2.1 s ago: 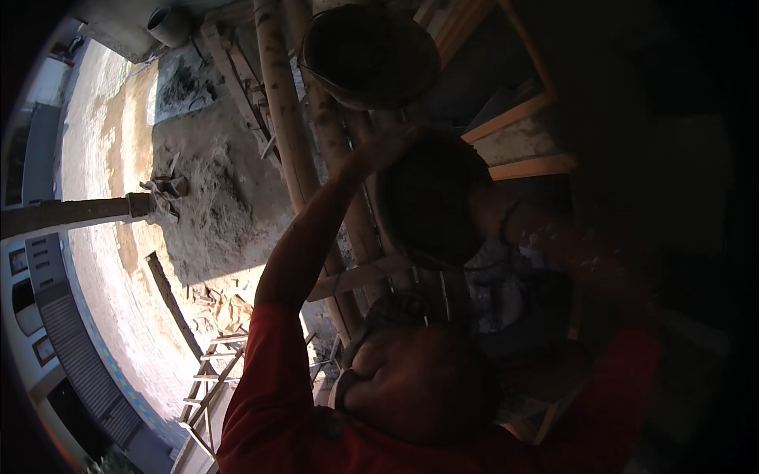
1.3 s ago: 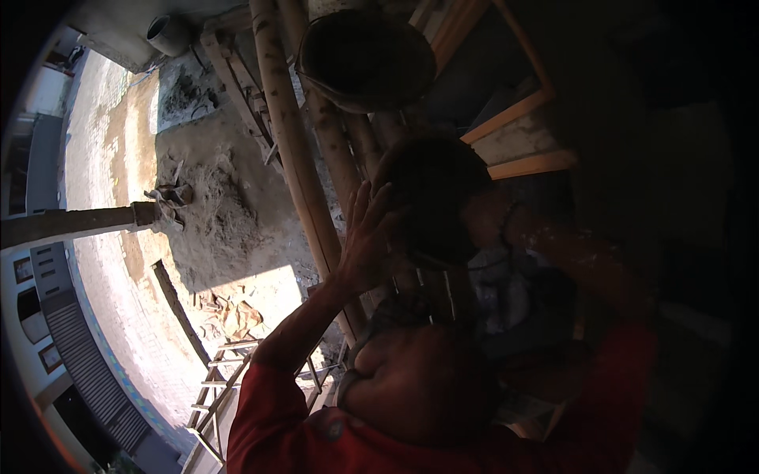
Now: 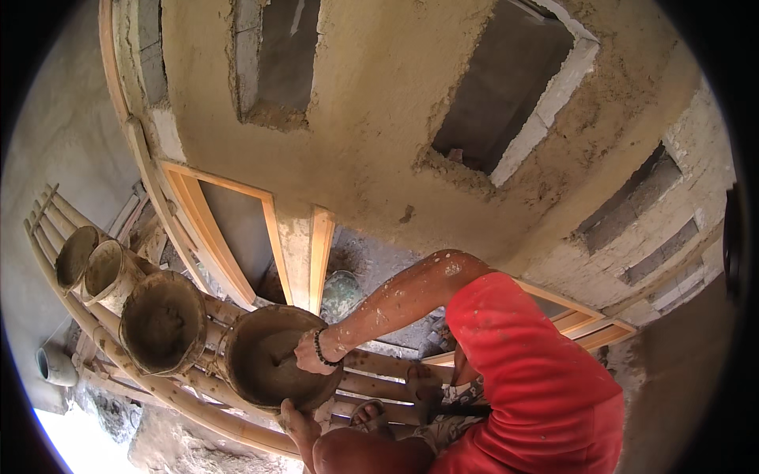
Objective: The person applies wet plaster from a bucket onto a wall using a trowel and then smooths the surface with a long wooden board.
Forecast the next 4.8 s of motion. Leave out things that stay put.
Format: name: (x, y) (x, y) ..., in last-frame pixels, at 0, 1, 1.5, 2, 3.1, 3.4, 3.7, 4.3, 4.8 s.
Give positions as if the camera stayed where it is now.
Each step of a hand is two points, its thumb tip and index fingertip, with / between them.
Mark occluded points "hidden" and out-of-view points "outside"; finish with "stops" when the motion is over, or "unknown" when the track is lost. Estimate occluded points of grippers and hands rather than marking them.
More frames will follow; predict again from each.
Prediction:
wooden-handled trowel: (282, 348) (280, 372) (288, 361) hidden (272, 353) hidden hidden hidden hidden
left hand: (292, 401)/(292, 396) (289, 399)/(292, 393) (288, 394)/(289, 389) (291, 380)/(294, 375) (297, 394)/(285, 387) stops
right hand: (324, 363)/(321, 360) (312, 356)/(313, 352) (314, 371)/(312, 365) (291, 338)/(290, 332) (303, 355)/(302, 347) (309, 365)/(313, 362) (306, 330)/(302, 323) (304, 363)/(302, 358) (288, 336)/(286, 331)

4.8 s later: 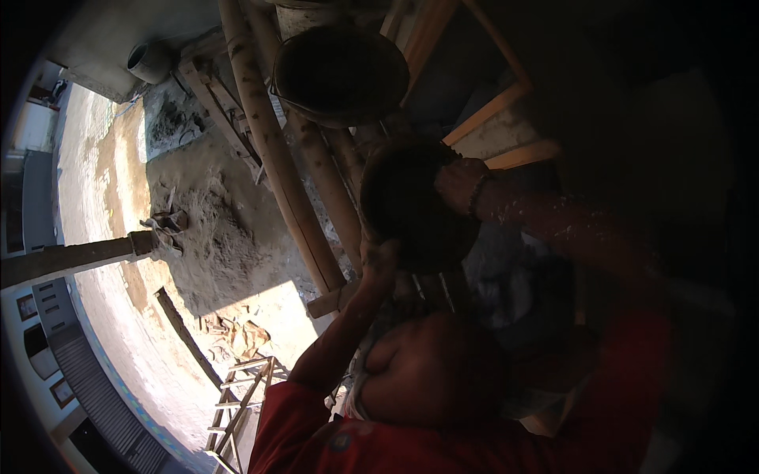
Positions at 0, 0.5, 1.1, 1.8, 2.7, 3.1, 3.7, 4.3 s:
dark plaster-coated bucket: (419, 206) (450, 210) (524, 267) (525, 321) (504, 325) (512, 330) (541, 332) (567, 357)
wooden-handled trowel: hidden hidden (535, 283) (535, 314) (527, 321) (537, 329) (571, 332) (596, 374)
left hand: (399, 243)/(393, 223) (415, 242)/(420, 230) (493, 270)/(499, 257) (508, 307)/(514, 292) (480, 318)/(485, 312) (491, 320)/(497, 314) (526, 322)/(536, 309) (563, 338)/(569, 333)
right hand: (462, 196)/(461, 190) (492, 230)/(490, 225) (539, 317)/(536, 311) (536, 348)/(535, 342) (523, 347)/(521, 343) (537, 359)/(534, 356) (559, 363)/(558, 360) (590, 405)/(597, 394)

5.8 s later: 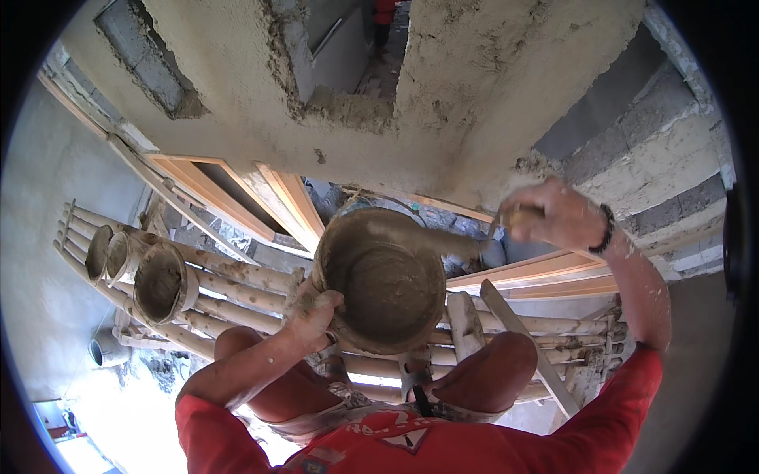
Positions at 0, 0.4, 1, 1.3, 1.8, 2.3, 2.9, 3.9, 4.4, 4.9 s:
dark plaster-coated bucket: (379, 281) (375, 275) (386, 270) (386, 267) (379, 273) (388, 272) (394, 264) (403, 267) (472, 179) (380, 140)
wooden-handled trowel: (448, 243) (470, 211) (402, 281) (408, 262) (449, 251) (508, 192) (404, 273) outside (521, 225) (468, 170)
left hand: (339, 297)/(343, 275) (339, 290)/(341, 268) (351, 282)/(355, 263) (347, 283)/(351, 263) (340, 288)/(344, 265) (355, 282)/(360, 259) (359, 275)/(363, 251) (338, 337)/(336, 267) (373, 341)/(324, 180) (225, 313)/(243, 213)
right hand: (530, 222)/(522, 203) (531, 227)/(526, 201) (444, 294)/(438, 275) (459, 277)/(451, 257) (545, 238)/(535, 202) (560, 224)/(553, 184) (452, 286)/(443, 266) unknown

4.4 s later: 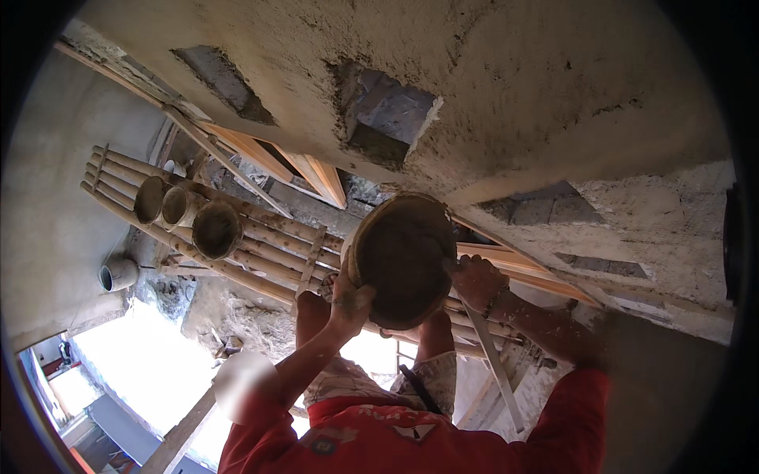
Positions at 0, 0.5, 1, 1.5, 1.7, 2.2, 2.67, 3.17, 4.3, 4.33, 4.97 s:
dark plaster-coated bucket: (401, 261) (382, 248) (345, 255) (372, 263) (378, 260) (363, 240) (358, 248) (362, 246) (386, 245) (387, 247) (392, 264)
wooden-handled trowel: (432, 261) (406, 252) (444, 198) (412, 249) (402, 247) (385, 244) (379, 254) (431, 221) (401, 238) (403, 241) (592, 181)
left hand: (373, 289)/(367, 248) (351, 283)/(343, 252) (322, 293)/(308, 254) (347, 298)/(331, 260) (352, 291)/(334, 253) (345, 258)/(341, 235) (339, 261)/(342, 246) (342, 262)/(343, 243) (361, 261)/(363, 240) (362, 262)/(363, 240) (359, 291)/(357, 265)
right hand: (456, 278)/(451, 265) (452, 275)/(449, 256) (509, 234)/(505, 208) (461, 277)/(454, 257) (437, 279)/(432, 268) (415, 264)/(413, 248) (419, 267)/(415, 250) (445, 239)/(452, 220) (431, 258)/(430, 245) (433, 258)/(433, 246) (636, 243)/(641, 211)

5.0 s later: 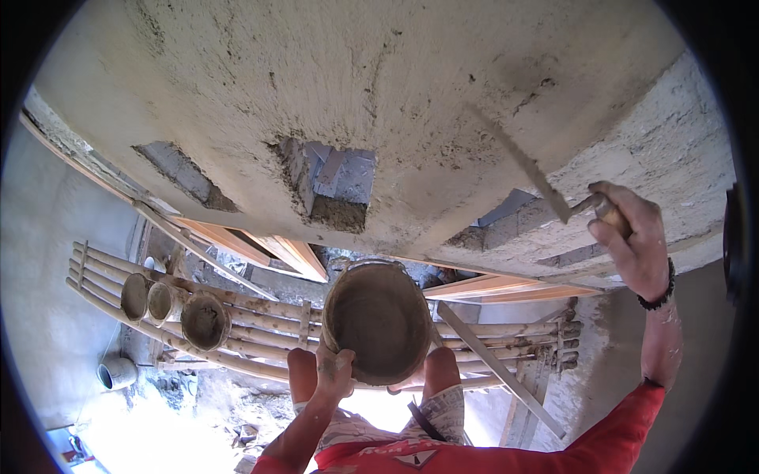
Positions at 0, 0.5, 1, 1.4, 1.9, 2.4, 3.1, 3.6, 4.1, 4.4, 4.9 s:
dark plaster-coated bucket: (376, 322) (405, 321) (409, 319) (386, 334) (403, 355) (424, 357) (306, 366) (291, 381) (415, 364) (492, 344) (519, 326)
wooden-handled trowel: (538, 180) (434, 300) (440, 312) (484, 363) (514, 328) (472, 369) (371, 439) (472, 170) (461, 307) (468, 348) (716, 280)
left hand: (349, 354)/(343, 330) (366, 372)/(348, 323) (362, 377)/(355, 327) (348, 389)/(336, 340) (364, 419)/(347, 355) (383, 428)/(335, 351) (288, 436)/(261, 387) (269, 449)/(240, 395) (335, 447)/(303, 338) (408, 455)/(371, 354) (446, 441)/(408, 351)
right hand: (601, 220)/(596, 187) (479, 324)/(468, 310) (505, 334)/(501, 307) (589, 334)/(573, 298) (606, 325)/(592, 291) (491, 371)/(479, 346) (567, 404)/(531, 347) (641, 208)/(608, 144) (526, 329)/(502, 305) (550, 353)/(537, 320) unknown

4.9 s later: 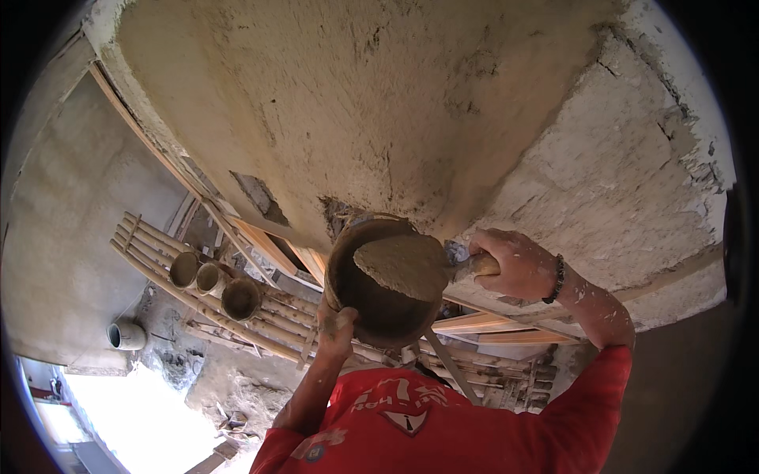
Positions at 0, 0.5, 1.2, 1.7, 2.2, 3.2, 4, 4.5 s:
dark plaster-coated bucket: (383, 282) (379, 292) (406, 288) (382, 275) (334, 287) (407, 286) (411, 277) (389, 287)
wooden-handled trowel: (415, 265) (574, 44) (428, 280) (397, 271) (363, 228) (439, 256) (443, 256) (501, 239)
left hand: (353, 310)/(349, 282) (351, 323)/(345, 295) (382, 315)/(366, 276) (353, 307)/(341, 278) (314, 325)/(300, 297) (379, 310)/(361, 274) (378, 307)/(374, 273) (358, 317)/(348, 282)
right hand: (480, 276)/(477, 249) (616, 97)/(609, 72) (458, 294)/(450, 284) (448, 277)/(441, 259) (474, 221)/(452, 171) (480, 264)/(471, 253) (495, 268)/(489, 245) (591, 242)/(570, 199)

